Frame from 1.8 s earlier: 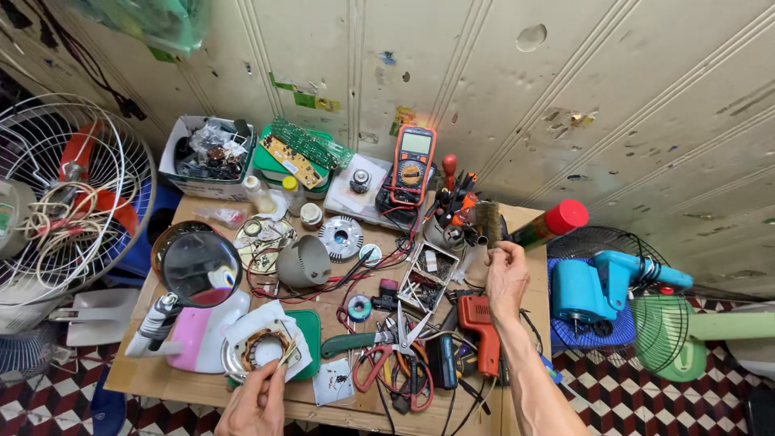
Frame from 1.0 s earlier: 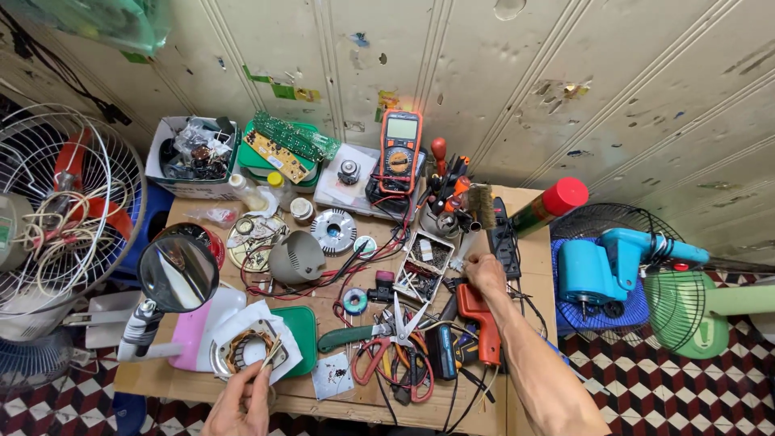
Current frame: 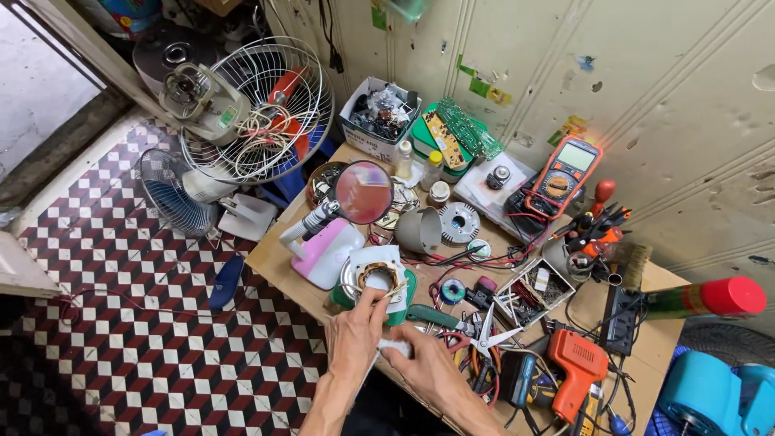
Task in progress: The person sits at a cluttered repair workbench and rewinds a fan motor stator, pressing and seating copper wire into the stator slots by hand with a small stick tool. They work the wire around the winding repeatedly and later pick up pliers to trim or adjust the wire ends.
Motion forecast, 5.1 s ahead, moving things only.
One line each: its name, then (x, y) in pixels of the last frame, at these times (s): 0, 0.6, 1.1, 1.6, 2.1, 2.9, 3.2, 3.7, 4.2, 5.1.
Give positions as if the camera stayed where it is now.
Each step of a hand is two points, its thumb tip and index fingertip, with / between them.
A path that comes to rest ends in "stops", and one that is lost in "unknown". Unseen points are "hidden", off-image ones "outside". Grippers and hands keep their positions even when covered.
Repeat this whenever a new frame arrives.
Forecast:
bundle of white zip ties: (392, 348) (385, 339) (386, 340) (386, 334) (384, 334) (525, 268) stops
single white zip tie: hidden (376, 374) (373, 372) (378, 366) (379, 368) (468, 356) (445, 332) (426, 339) (408, 346) (439, 347)
left hand: (384, 302)/(380, 294) (383, 301)/(375, 295) (382, 301)/(376, 296) (385, 297)/(380, 288) (388, 300)/(383, 292) (397, 293)/(393, 285) (396, 293)/(391, 287) (397, 295)/(390, 289) (386, 290)/(379, 286) (381, 302)/(373, 295)
right hand: (389, 353)/(393, 342) (412, 324)/(404, 324) (402, 324)/(395, 320) (432, 295)/(428, 297) (398, 348)/(399, 315) (473, 313)/(470, 297) (445, 305)/(442, 303) (423, 321)/(426, 308) (406, 345)/(408, 343) (458, 327)/(456, 330)

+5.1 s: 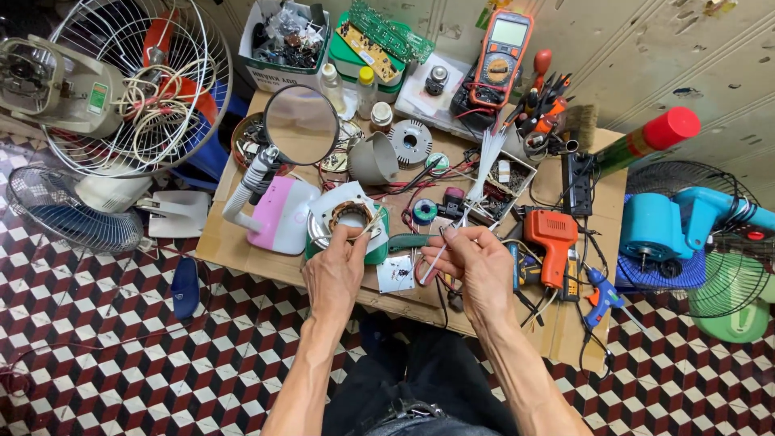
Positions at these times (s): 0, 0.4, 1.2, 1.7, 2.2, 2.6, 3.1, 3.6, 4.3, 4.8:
single white zip tie: (438, 257) (434, 246) (400, 252) (392, 246) (391, 247) (382, 240) (378, 229) (370, 212) (364, 221) (372, 236)
fan motor stator with copper windings: (352, 220) (349, 218) (356, 208) (362, 208) (364, 208) (364, 209) (360, 207) (356, 200) (356, 207) (351, 213)
left hand: (366, 238)/(355, 235) (364, 237)/(352, 234) (371, 225)/(363, 224) (374, 227)/(367, 222) (376, 229)/(368, 222) (376, 229)/(370, 226) (370, 226)/(365, 221) (350, 207)/(347, 210) (351, 222)/(350, 221) (365, 230)/(357, 227)
right hand: (451, 231)/(449, 235) (458, 222)/(451, 219) (403, 253)/(400, 266) (400, 252)/(401, 264) (391, 243)/(391, 258) (391, 245)/(386, 248) (385, 234)/(380, 236) (387, 222)/(381, 221) (375, 229)/(372, 229) (378, 240)/(377, 243)

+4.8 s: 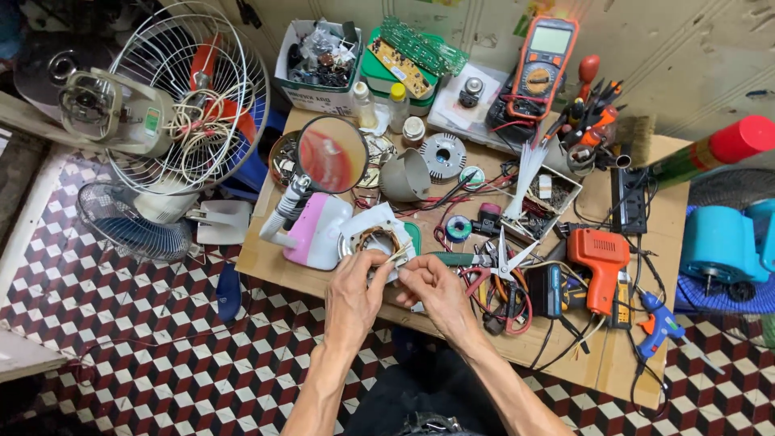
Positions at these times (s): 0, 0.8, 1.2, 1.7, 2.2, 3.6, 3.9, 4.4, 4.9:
single white zip tie: (398, 266) (407, 271) (399, 270) (389, 269) (405, 289) (398, 271) (411, 283) (413, 278) (413, 275)
right hand: (405, 271)/(404, 272) (411, 282)/(416, 271) (373, 236)/(387, 228) (394, 266)/(396, 262) (412, 305)/(413, 306) (405, 271)/(401, 272) (421, 263)/(402, 268) (422, 258)/(406, 268) (417, 255)/(414, 253)

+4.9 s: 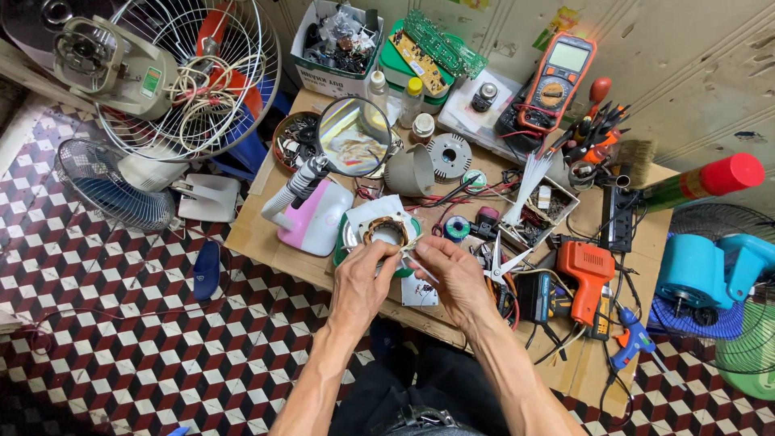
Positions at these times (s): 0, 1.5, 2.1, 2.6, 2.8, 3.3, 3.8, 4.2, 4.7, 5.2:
single white zip tie: (418, 265) (410, 248) (418, 268) (416, 267) (418, 269) (412, 253) stops
right hand: (424, 246)/(420, 244) (414, 231)/(412, 230) (432, 266)/(427, 272) (428, 274)/(426, 278) (424, 286)/(423, 289) (421, 261)/(418, 259) (420, 266)/(418, 259) stops

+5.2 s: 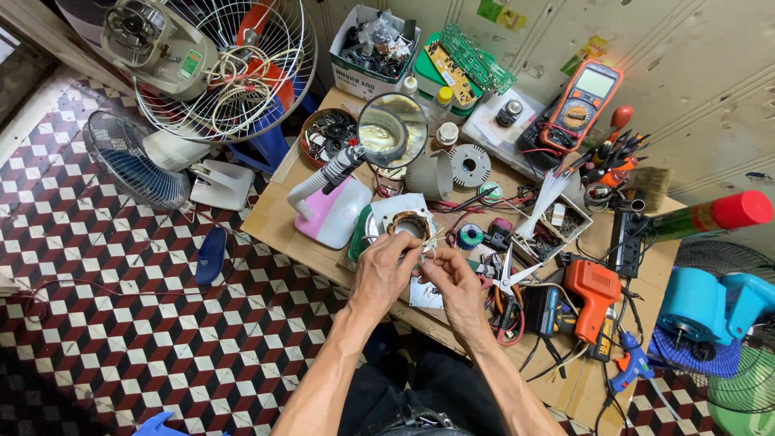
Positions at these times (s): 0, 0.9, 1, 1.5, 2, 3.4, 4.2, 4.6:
single white zip tie: (426, 249) (423, 265) (423, 265) (431, 267) (428, 249) (425, 245) stops
right hand: (429, 266)/(428, 257) (431, 286)/(423, 272) (434, 283)/(423, 277) (440, 278)/(435, 276) (449, 263)/(436, 260) (432, 251)/(429, 261) stops

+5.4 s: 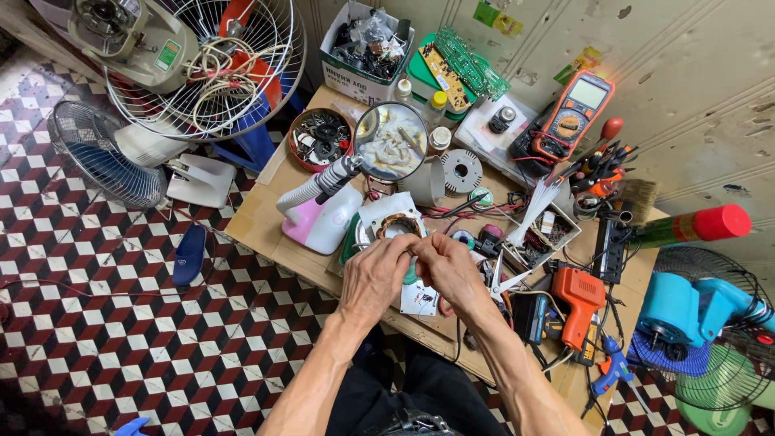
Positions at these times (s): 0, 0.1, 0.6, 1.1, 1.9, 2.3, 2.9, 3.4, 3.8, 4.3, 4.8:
single white zip tie: (421, 248) (421, 248) (420, 247) (420, 250) (422, 251) (432, 264) (440, 266) (416, 251) (420, 250) (424, 246) (418, 251)
fan motor stator with copper windings: (398, 231) (400, 231) (400, 232) (401, 234) (401, 235) (400, 233) (398, 231) (402, 233) (410, 235) stops
left hand: (407, 256)/(411, 241) (408, 255)/(411, 243) (407, 261)/(415, 245) (409, 263)/(413, 247) (408, 262)/(414, 250) (407, 260)/(412, 249) (409, 254)/(407, 239) (411, 261)/(405, 244) (420, 257)/(415, 243) stops
right hand: (418, 243)/(417, 261) (420, 245)/(421, 265) (426, 252)/(421, 260) (428, 256)/(422, 264) (429, 255)/(426, 264) (452, 275)/(447, 286) (458, 277)/(453, 286) (428, 251)/(424, 265) (429, 256)/(423, 263) stops

